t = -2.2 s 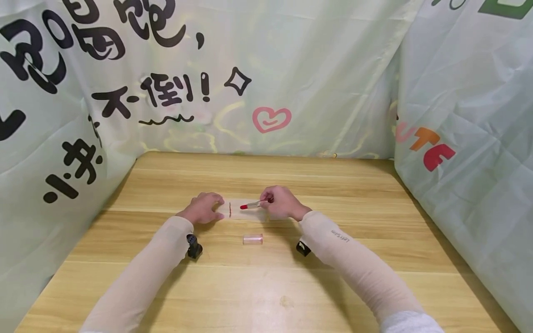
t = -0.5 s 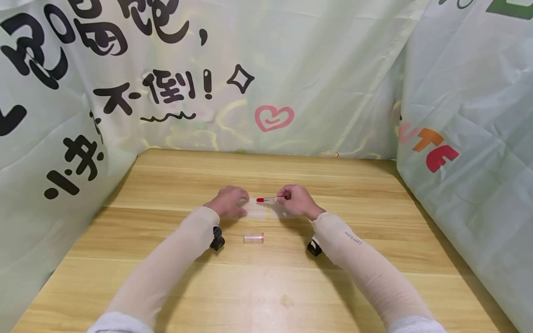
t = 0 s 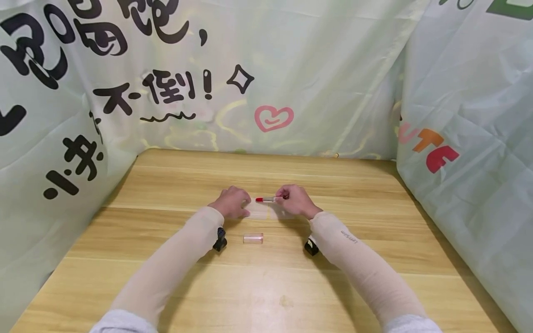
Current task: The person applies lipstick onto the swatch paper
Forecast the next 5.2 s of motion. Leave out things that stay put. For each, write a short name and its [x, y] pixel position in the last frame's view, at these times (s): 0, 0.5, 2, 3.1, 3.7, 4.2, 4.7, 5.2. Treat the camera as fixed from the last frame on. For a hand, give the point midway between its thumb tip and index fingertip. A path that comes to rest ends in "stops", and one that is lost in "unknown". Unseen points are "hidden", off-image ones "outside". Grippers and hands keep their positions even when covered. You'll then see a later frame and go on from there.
red lipstick in silver tube: [269, 199] [269, 200] [268, 203] [268, 208] stops

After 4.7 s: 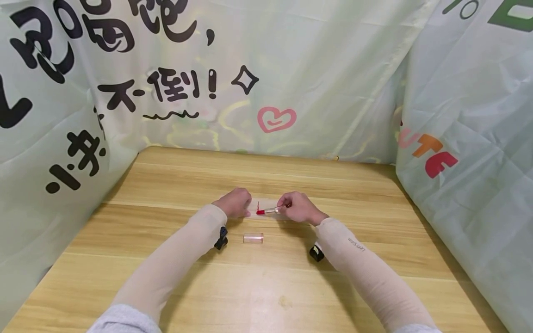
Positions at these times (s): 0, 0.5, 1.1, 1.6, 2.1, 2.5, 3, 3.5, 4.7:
red lipstick in silver tube: [271, 211] [272, 210] [277, 205] [283, 202] [291, 202] stops
left hand: [252, 213] [252, 214] [254, 213] [264, 205] [273, 206] [277, 208] [280, 212] [279, 214] [277, 217]
right hand: [282, 210] [284, 209] [291, 205] [297, 203] [305, 202] stops

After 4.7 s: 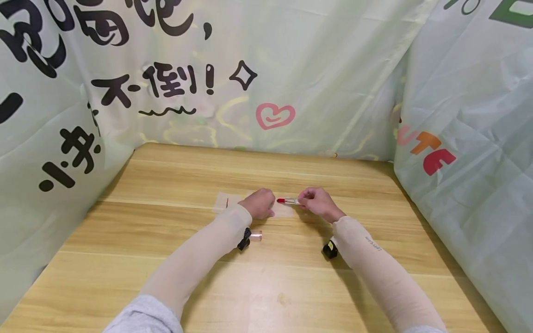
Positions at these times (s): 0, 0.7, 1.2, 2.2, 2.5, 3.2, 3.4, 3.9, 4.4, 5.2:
left hand: [276, 214] [275, 214] [276, 214] [276, 213] [276, 213] [276, 214] [276, 214] [275, 214] [275, 213] [271, 200]

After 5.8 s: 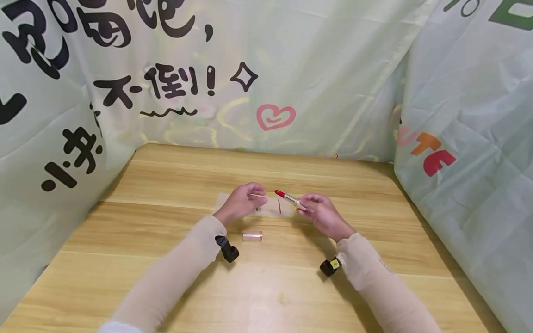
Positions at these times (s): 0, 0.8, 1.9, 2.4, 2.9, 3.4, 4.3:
red lipstick in silver tube: [291, 199] [279, 196] [268, 194] stops
right hand: [304, 202] [291, 199] [279, 198] stops

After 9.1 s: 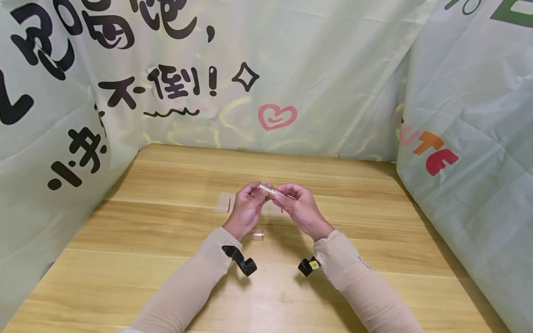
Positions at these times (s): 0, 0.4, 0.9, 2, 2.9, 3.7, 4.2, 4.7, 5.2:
red lipstick in silver tube: [269, 190] [273, 191] [280, 191] [287, 210] [286, 213] [287, 211] [288, 208] [289, 204] [286, 201]
clear pink lipstick cap: [255, 236] [255, 236] [255, 236] [255, 236] [256, 236] [257, 230] [256, 225] [256, 218] [255, 213]
left hand: [269, 188] [270, 184] [265, 185] [268, 216] [267, 235] [266, 233] [266, 227] [266, 221] [264, 215]
right hand: [281, 194] [284, 192] [292, 195] [299, 213] [298, 217] [300, 215] [300, 211] [301, 206] [298, 203]

